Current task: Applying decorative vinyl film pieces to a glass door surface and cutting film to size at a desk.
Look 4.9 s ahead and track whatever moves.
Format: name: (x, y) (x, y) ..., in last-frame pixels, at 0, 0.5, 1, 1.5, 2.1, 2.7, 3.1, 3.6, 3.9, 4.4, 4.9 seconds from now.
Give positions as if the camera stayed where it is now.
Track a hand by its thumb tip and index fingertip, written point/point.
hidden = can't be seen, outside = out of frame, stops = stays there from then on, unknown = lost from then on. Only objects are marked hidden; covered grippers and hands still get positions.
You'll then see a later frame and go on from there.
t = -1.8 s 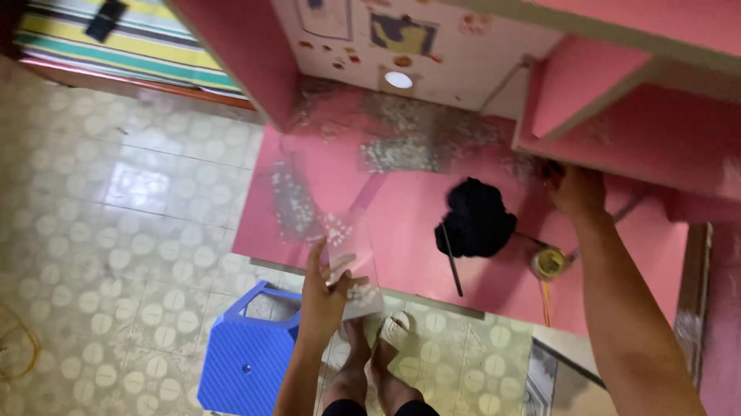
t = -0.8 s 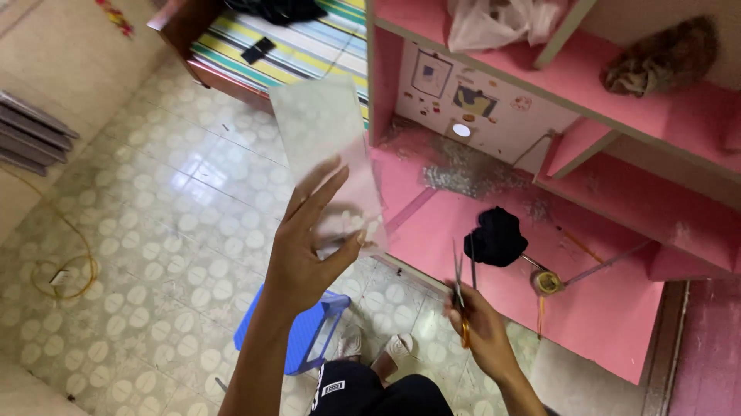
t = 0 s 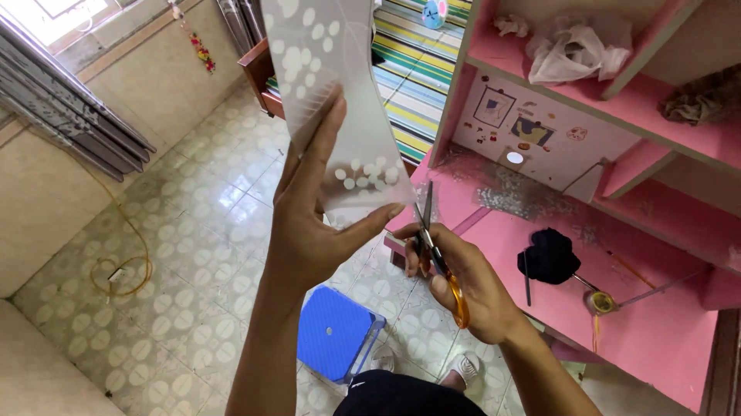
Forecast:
frosted vinyl film sheet with white dots: (332, 102) (299, 124) (372, 151) (359, 195) (346, 177) (356, 196) (356, 198) (335, 177) (316, 164) (315, 157) (310, 162)
orange-handled scissors: (435, 254) (417, 234) (410, 237) (421, 259) (439, 264) (447, 275) (433, 294) (419, 276) (412, 274) (411, 272) (405, 272)
left hand: (398, 207)/(340, 105) (354, 200)/(354, 175) (386, 238)/(389, 208) (365, 219)/(361, 213) (376, 249)/(377, 219) (378, 233)/(379, 202) (394, 238)/(392, 204) (375, 234)/(373, 186) (378, 229)/(361, 180) (378, 233)/(355, 166) (373, 237)/(342, 161)
right hand: (432, 277)/(398, 235) (404, 272)/(416, 197) (409, 265)/(404, 204) (434, 288)/(412, 233) (447, 292)/(429, 242) (447, 313)/(437, 256) (434, 323)/(396, 271) (415, 307)/(387, 253) (410, 306)/(377, 253) (408, 307)/(379, 258) (402, 311)/(375, 260)

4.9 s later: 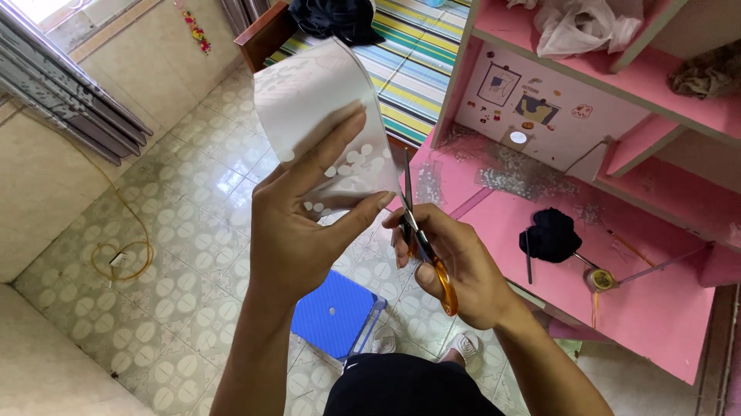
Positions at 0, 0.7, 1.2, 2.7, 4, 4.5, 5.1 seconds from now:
left hand: (387, 199)/(358, 119) (379, 196)/(351, 116) (378, 192)/(351, 114) (376, 186)/(349, 108) (378, 199)/(345, 117) stops
right hand: (419, 270)/(388, 227) (405, 267)/(384, 227) (404, 263)/(384, 224) (400, 255)/(383, 218) (399, 265)/(382, 228) stops

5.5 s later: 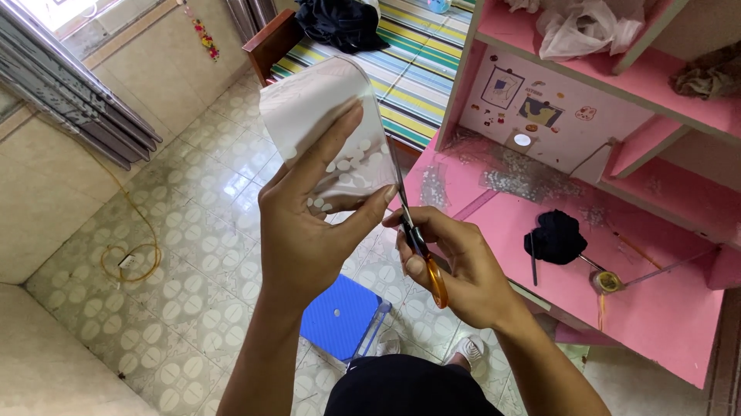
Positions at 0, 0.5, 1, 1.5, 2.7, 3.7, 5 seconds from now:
right hand: (405, 258)/(387, 227) (403, 257)/(386, 226) (401, 255)/(385, 227) (399, 255)/(385, 226) (391, 258)/(383, 228) (389, 256)/(382, 222) (411, 273)/(380, 223)

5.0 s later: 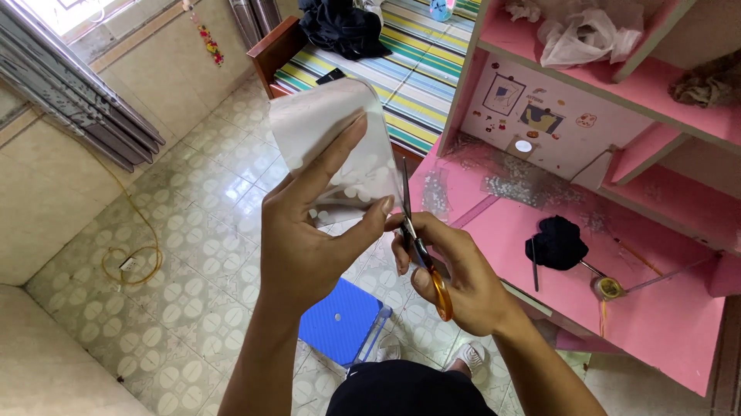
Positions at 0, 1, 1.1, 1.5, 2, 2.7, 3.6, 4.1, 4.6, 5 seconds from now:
frosted vinyl film sheet with white dots: (335, 142) (332, 137) (332, 137) (331, 134) (332, 130) (329, 126) (342, 136) (341, 138) stops
orange-handled scissors: (418, 244) (417, 242) (417, 241) (413, 238) (411, 232) (410, 227) (418, 232) (415, 233) (415, 237) (415, 241)
left hand: (387, 205)/(361, 125) (383, 205)/(358, 125) (383, 204)/(358, 126) (382, 201)/(356, 123) (382, 196)/(355, 118) (381, 191)/(354, 114) (388, 197)/(367, 121) (388, 201)/(366, 123) (387, 206)/(365, 127) (388, 209)/(362, 126)
right hand: (416, 274)/(385, 225) (412, 270)/(386, 234) (411, 269)/(386, 234) (404, 261)/(385, 234) (403, 255)/(385, 231) (399, 252)/(386, 229) (410, 255)/(390, 230) (405, 255)/(388, 233) (404, 261)/(389, 238) (405, 265)/(390, 242)

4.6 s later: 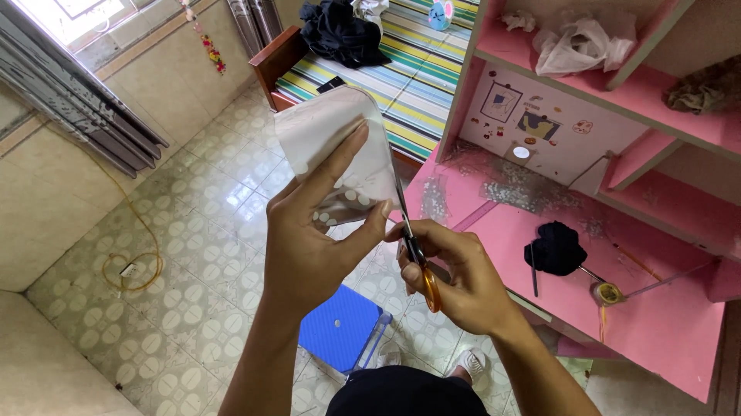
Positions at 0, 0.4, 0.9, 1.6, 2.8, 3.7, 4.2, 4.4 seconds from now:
left hand: (385, 209)/(363, 133) (385, 213)/(360, 132) (383, 217)/(352, 131) (391, 220)/(363, 136) stops

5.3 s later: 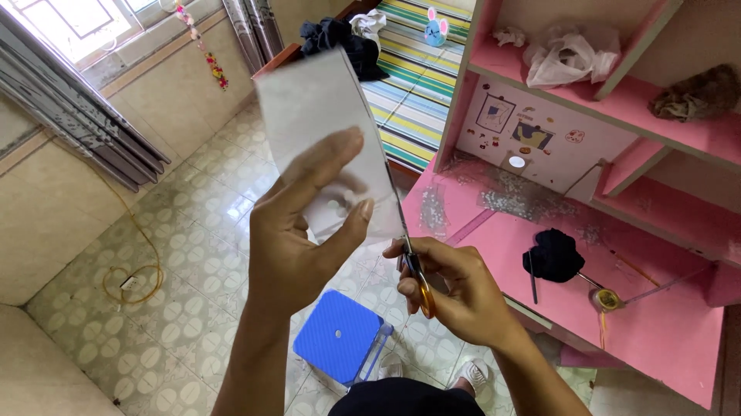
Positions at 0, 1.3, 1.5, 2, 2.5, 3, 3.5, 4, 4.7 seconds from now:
frosted vinyl film sheet with white dots: (330, 150) (348, 171) (346, 171) (344, 169) (345, 168) (344, 164) (343, 160) (343, 159) (350, 168)
orange-handled scissors: (411, 254) (424, 262) stops
left hand: (365, 204)/(357, 148) (390, 228)/(384, 168) (389, 229)/(372, 157) (389, 230)/(368, 152) (392, 229)/(367, 149) (396, 226)/(370, 146) (396, 223)/(368, 143) (396, 223)/(368, 141) (398, 231)/(373, 149)
right hand: (397, 282)/(386, 257) (410, 280)/(397, 263) (408, 281)/(397, 264) (408, 282)/(394, 258) (410, 282)/(398, 259) stops

